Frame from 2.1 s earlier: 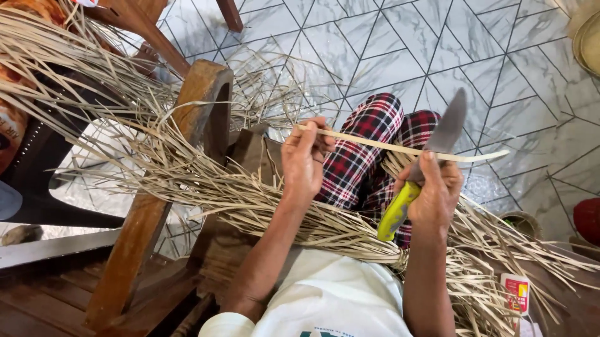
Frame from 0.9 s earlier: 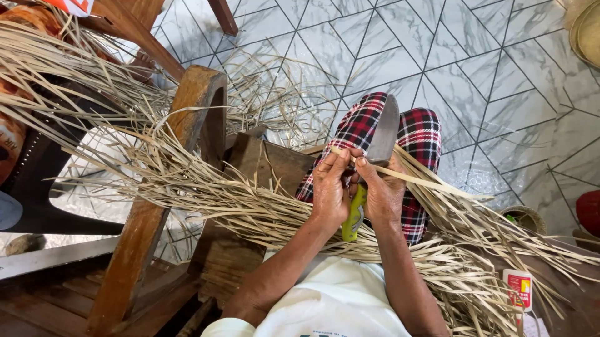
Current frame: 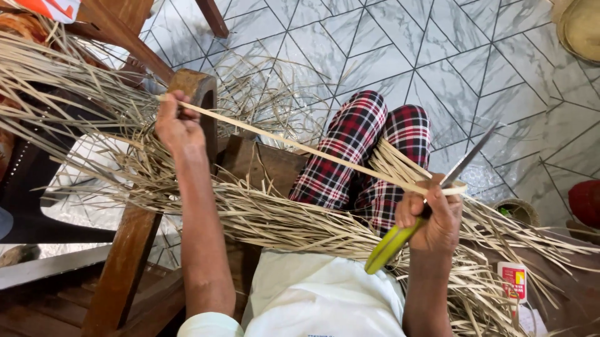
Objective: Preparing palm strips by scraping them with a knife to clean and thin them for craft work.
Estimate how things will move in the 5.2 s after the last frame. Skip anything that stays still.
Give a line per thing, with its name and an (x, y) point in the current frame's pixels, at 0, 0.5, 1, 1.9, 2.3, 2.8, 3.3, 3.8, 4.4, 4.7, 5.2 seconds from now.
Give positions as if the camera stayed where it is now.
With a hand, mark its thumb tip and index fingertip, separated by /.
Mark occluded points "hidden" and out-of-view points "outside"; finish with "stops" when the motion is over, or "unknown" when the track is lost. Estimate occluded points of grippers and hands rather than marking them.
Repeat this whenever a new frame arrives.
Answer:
knife with yellow-green handle: (431, 198) (385, 172) (363, 174) (420, 194) (432, 203) (418, 181) (388, 174) (390, 183) (453, 197) (535, 231) (366, 188)
single dried palm strip: (309, 150) (383, 167) (361, 166) (340, 148) (338, 143) (374, 156) (368, 164) (351, 157) (346, 153) (379, 164) (327, 120)
left hand: (166, 96)/(174, 96) (322, 144)/(331, 147) (328, 150)/(338, 152) (253, 104)/(266, 107) (238, 87)/(250, 89) (282, 114)/(318, 110) (342, 140)/(365, 144) (343, 145)/(351, 159) (266, 121)/(276, 132) (250, 110)/(259, 117) (304, 109)/(322, 115)
right hand: (433, 190)/(428, 198) (375, 158)/(374, 164) (349, 161)/(352, 157) (418, 185)/(413, 192) (434, 194)/(428, 203) (411, 175)/(407, 184) (377, 162)/(374, 175) (384, 168)/(375, 186) (456, 188)/(450, 194) (540, 219)/(536, 222) (370, 169)/(366, 170)

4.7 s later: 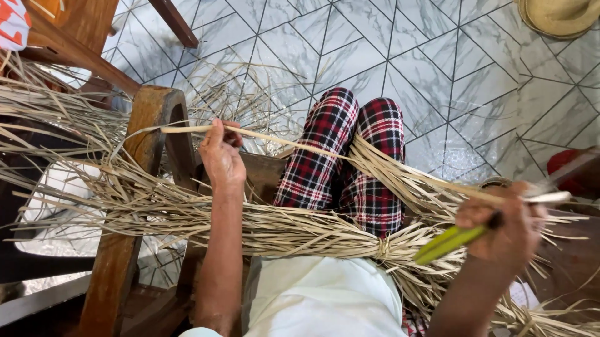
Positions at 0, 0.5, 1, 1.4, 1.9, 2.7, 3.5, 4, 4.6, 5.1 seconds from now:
knife with yellow-green handle: (506, 211) (346, 185) (336, 166) (372, 166) (320, 157) (346, 176) (353, 154) (341, 156) (374, 168) (410, 181)
single dried palm strip: (352, 161) (296, 122) (313, 147) (328, 143) (328, 150) (312, 149) (344, 141) (349, 146) (323, 146) (318, 142)
left hand: (219, 120)/(229, 127) (272, 114)/(291, 118) (293, 136)/(300, 146) (252, 126)/(258, 130) (290, 140)/(296, 148) (250, 117)/(257, 123) (270, 117)/(313, 113) (300, 136)/(311, 138) (268, 128)/(266, 134) (237, 116)/(238, 120)
right hand: (510, 198)/(506, 202) (347, 166)/(345, 167) (333, 150)/(333, 158) (370, 153)/(380, 166) (306, 143)/(313, 136) (344, 160)/(341, 175) (347, 142)/(344, 153) (329, 144)/(329, 159) (373, 160)/(369, 169) (429, 166)/(412, 181)

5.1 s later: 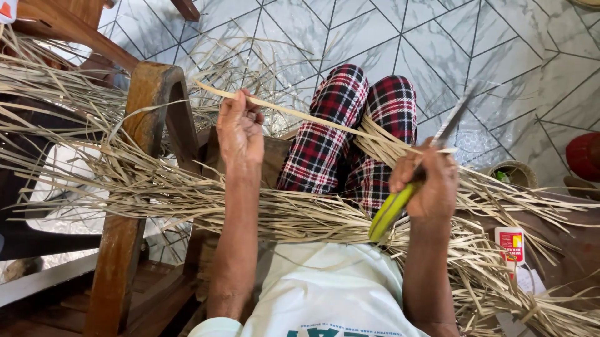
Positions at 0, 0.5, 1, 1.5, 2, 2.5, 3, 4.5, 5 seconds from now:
knife with yellow-green handle: (422, 166) (572, 169) (336, 168) (332, 134) (355, 149) (394, 163) (519, 194) (331, 165) (333, 161)
single dried palm strip: (323, 123) (306, 109) (328, 119) (333, 125) (323, 126) (296, 123) (368, 130) (300, 109) (314, 133)
left hand: (238, 94)/(239, 99) (268, 101)/(268, 104) (304, 113)/(305, 122) (315, 122)/(315, 134) (287, 112)/(283, 126) (204, 96)/(202, 108) (228, 98)/(228, 104) (306, 112)/(310, 107) (293, 119)/(296, 119)
right hand: (443, 150)/(424, 166) (575, 139)/(574, 133) (333, 151)/(331, 146) (324, 134)/(326, 140) (357, 134)/(352, 149) (405, 150)/(390, 166) (560, 172)/(541, 179) (338, 124)/(321, 146) (330, 128)/(328, 141)

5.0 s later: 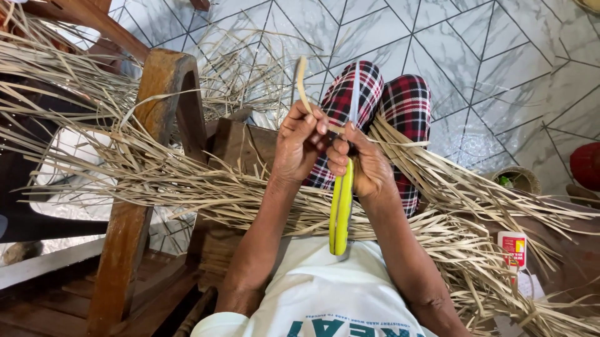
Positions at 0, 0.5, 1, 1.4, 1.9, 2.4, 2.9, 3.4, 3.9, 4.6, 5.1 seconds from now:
knife with yellow-green handle: (350, 157) (390, 161) (398, 164) (372, 160) (369, 161) (366, 165) (365, 165) (368, 168) (368, 168) (346, 187) (346, 187)
single dried palm strip: (333, 128) (312, 116) (337, 121) (320, 129) (319, 133) (319, 138) (313, 137) (303, 137) (318, 101) (363, 118) (375, 129)
left hand: (313, 113)/(317, 113) (221, 91)/(222, 86) (236, 82)/(247, 66) (354, 135)/(356, 108) (364, 142)/(370, 126) (361, 139)/(367, 130) (358, 135)/(364, 126) (361, 146)/(359, 138) (345, 105)/(341, 112) (352, 117)/(342, 129) (365, 129)/(356, 132)
right hand: (349, 124)/(346, 138) (401, 133)/(393, 145) (411, 138)/(404, 148) (379, 131)/(368, 140) (375, 135)/(363, 144) (371, 136)/(358, 145) (370, 138)/(359, 147) (371, 139)/(366, 151) (353, 162)/(353, 151) (349, 151)/(357, 144) (391, 124)/(391, 127)

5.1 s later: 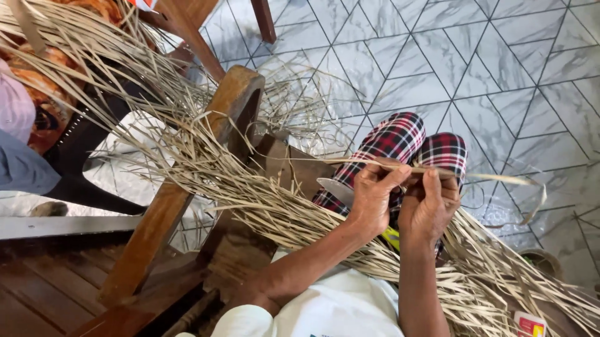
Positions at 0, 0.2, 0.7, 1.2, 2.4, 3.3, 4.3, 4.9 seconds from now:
knife with yellow-green handle: (373, 221) (373, 221) (373, 221) (373, 221) (373, 221) (373, 221) (406, 196) (459, 166)
single dried palm strip: (417, 170) (417, 164) (431, 158) (428, 143) (435, 156) (441, 144) (383, 148) (408, 153)
left hand: (410, 168)/(400, 168) (388, 158)/(379, 163) (338, 135)/(329, 136) (326, 116)/(320, 121) (366, 142)/(359, 146) (329, 126)/(322, 133) (360, 137)/(358, 146) (354, 133)/(346, 143)
right hand: (431, 170)/(431, 172) (466, 170)/(463, 173) (575, 188)/(568, 193) (589, 241)/(584, 241) (517, 166)/(517, 172) (533, 255)/(542, 256) (399, 191)/(399, 186) (453, 159)/(455, 160)

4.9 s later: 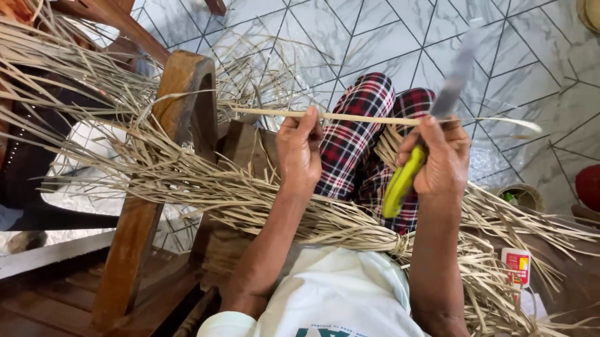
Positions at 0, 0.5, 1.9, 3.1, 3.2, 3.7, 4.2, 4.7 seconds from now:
knife with yellow-green handle: (429, 126) (365, 125) (480, 206) (355, 187) (354, 186) (380, 186) (455, 191) (366, 176)
single dried palm strip: (375, 120) (353, 124) (370, 117) (341, 157) (338, 158) (319, 153) (320, 143) (335, 123)
left hand: (315, 107)/(309, 120) (350, 118)/(342, 131) (257, 82)/(258, 91) (353, 171)/(351, 165) (349, 172)/(349, 166) (296, 153)/(284, 156) (251, 124)/(242, 128) (316, 121)/(309, 129)
right hand: (423, 119)/(426, 119) (366, 129)/(371, 130) (496, 169)/(482, 183) (359, 158)/(352, 169) (356, 160)/(350, 171) (388, 155)/(383, 167) (466, 169)/(462, 180) (365, 170)/(366, 157)

